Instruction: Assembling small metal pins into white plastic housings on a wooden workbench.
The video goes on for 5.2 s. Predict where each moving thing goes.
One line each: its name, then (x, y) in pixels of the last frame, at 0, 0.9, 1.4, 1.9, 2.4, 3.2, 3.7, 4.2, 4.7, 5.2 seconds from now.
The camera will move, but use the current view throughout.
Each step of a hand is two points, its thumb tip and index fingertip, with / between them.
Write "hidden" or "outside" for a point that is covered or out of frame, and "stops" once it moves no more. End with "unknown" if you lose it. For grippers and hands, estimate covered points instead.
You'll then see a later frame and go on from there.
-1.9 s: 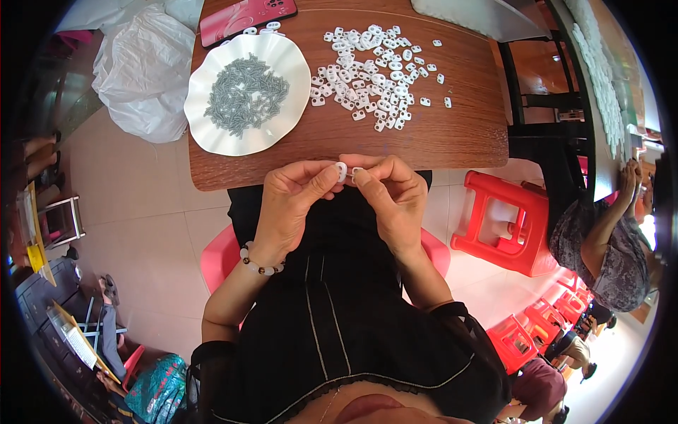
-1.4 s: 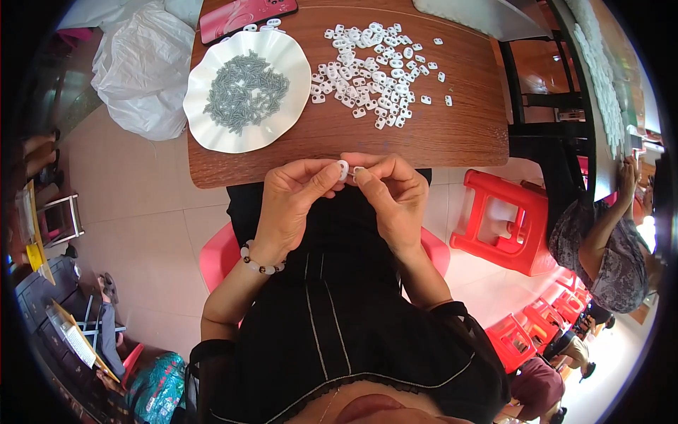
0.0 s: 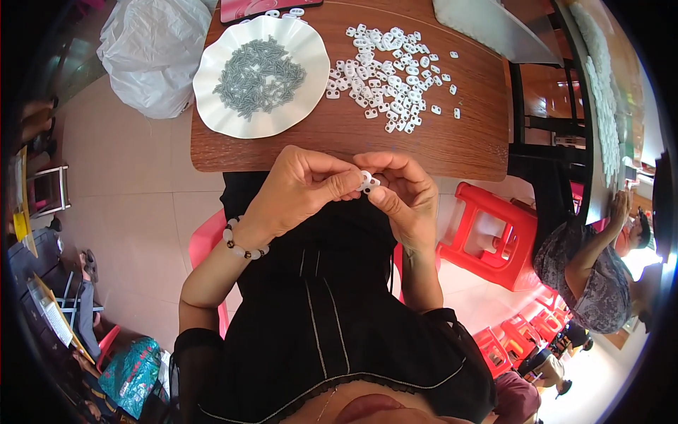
white oval plastic housing: (364, 179) (372, 185) (373, 186) (375, 189) (376, 189) (379, 195) (377, 191) (370, 173) (365, 166) (371, 170)
white two-hole plastic insert: (372, 185) (375, 193) (377, 194) (378, 197) (378, 198) (381, 201) hidden hidden hidden hidden
left hand: (361, 176)/(365, 177) (365, 180)/(369, 187) (368, 185)/(370, 192) (369, 190)/(374, 188) (366, 191)/(376, 194) (368, 195)/(376, 195) (366, 193)/(376, 191) (358, 170)/(367, 184) (352, 159)/(359, 179) (360, 167)/(368, 175)
right hand: (372, 190)/(371, 162) (372, 199)/(358, 169) (370, 204)/(358, 168) (368, 206)/(357, 172) (369, 206)/(358, 176) (365, 206)/(360, 178) (365, 202)/(358, 176) (370, 188)/(355, 154) (362, 177)/(352, 145) (366, 178)/(354, 155)

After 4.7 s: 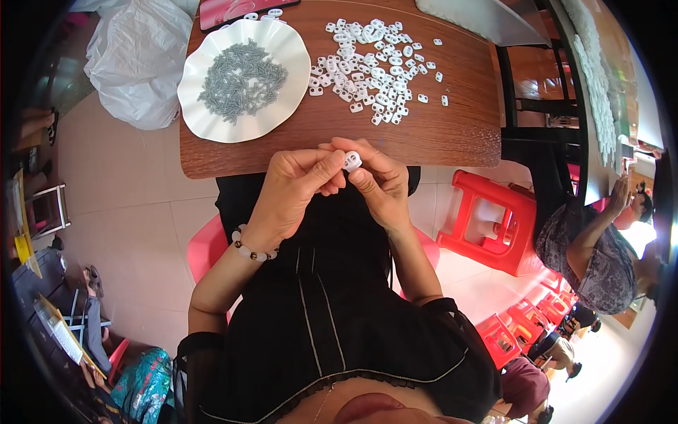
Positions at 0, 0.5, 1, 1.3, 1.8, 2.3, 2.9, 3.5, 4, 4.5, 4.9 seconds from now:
white oval plastic housing: (352, 160) (358, 164) (358, 168) (350, 172) (341, 175) (334, 176) (332, 174) (330, 175) (350, 165) outside hidden
left hand: (338, 155)/(347, 174) (347, 162)/(356, 169) (346, 166)/(356, 168) (337, 171)/(346, 173) (329, 172)/(339, 178) (325, 175)/(331, 176) (320, 171)/(329, 179) (317, 166)/(325, 182) (321, 173)/(328, 192) (328, 167)/(335, 187) (328, 178)/(332, 193)
right hand: (349, 172)/(338, 141) (354, 172)/(340, 150) (359, 180)/(343, 149) (351, 181)/(334, 154) (336, 185)/(324, 162) (331, 189)/(324, 160) (330, 186)/(324, 163) (328, 187)/(322, 162) (352, 173)/(345, 151) outside outside

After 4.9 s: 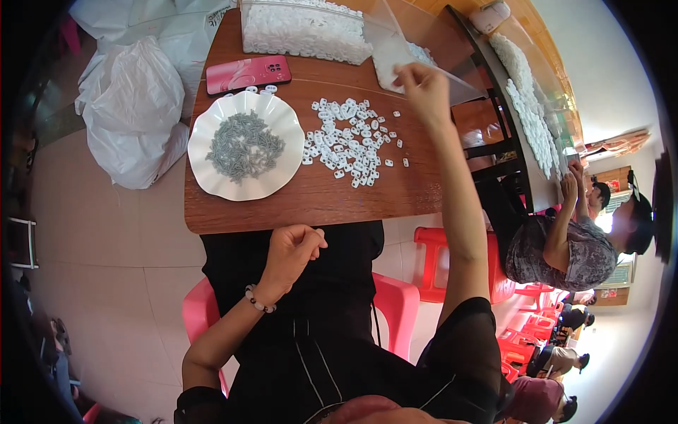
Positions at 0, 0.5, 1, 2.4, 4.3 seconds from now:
small white plastic piece: hidden (349, 119) (347, 133) (316, 220) (274, 131)
left hand: (321, 234)/(325, 247) (325, 231)/(328, 246) (318, 226)/(328, 227) (314, 218)/(320, 219) (253, 157)/(257, 154)
right hand: (401, 69)/(400, 77) (352, 121)/(350, 108) (347, 144)/(345, 132) (319, 233)/(312, 213) (278, 135)/(262, 131)

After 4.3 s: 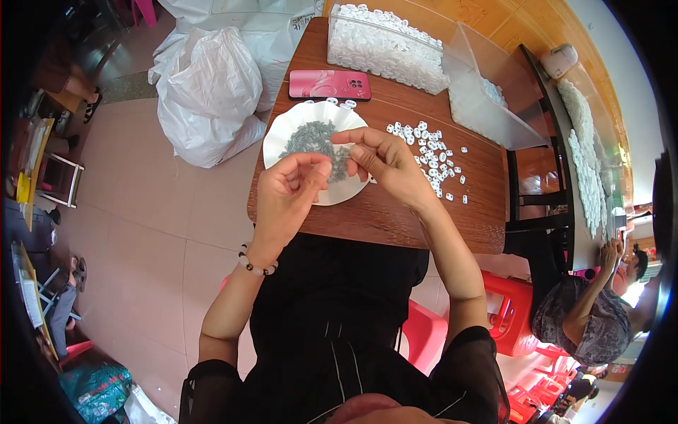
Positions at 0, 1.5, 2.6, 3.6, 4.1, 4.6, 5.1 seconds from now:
white two-hole plastic insert: hidden hidden (413, 210) (405, 205) (419, 191) (413, 198) (392, 222)
left hand: (325, 167)/(328, 164) (385, 244)/(385, 247) (370, 244)/(371, 247) unknown
right hand: (351, 151)/(336, 144) (450, 181)/(448, 176) (422, 214)/(418, 206) (410, 211)/(406, 202) (423, 197)/(420, 188) (416, 201)/(418, 197) (395, 225)/(392, 225)

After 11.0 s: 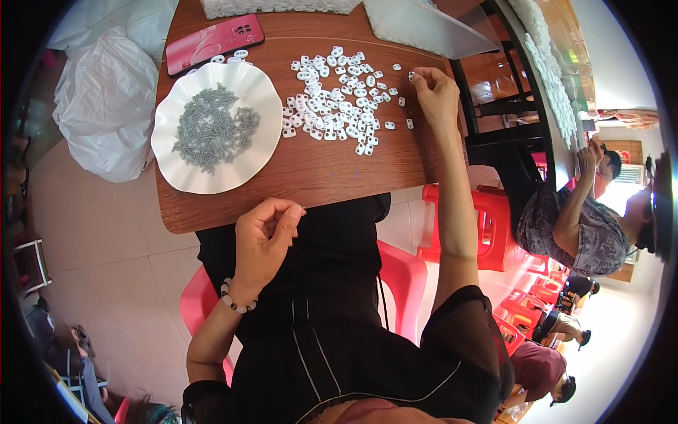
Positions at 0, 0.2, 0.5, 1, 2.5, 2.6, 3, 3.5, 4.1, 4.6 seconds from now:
white two-hole plastic insert: (412, 75) (407, 72) (397, 66) stops
white two-hole plastic insert: (317, 135) (317, 135) (317, 135) (317, 134) (338, 195) (338, 195) (337, 201) (332, 204) (333, 210) (332, 214)
small metal pin: (305, 211) (306, 210) (306, 208) (307, 208) (324, 208) (326, 209) (329, 206) (326, 208) (327, 214) (327, 217)
right hand: (418, 75)/(418, 73) (413, 74)/(414, 70) (392, 81)/(392, 76) (325, 140)/(320, 128) (341, 200)/(340, 196) (342, 198)/(342, 195) (344, 205)/(341, 201) (341, 207)/(339, 203) (338, 211)/(340, 213) (337, 215)/(339, 217)

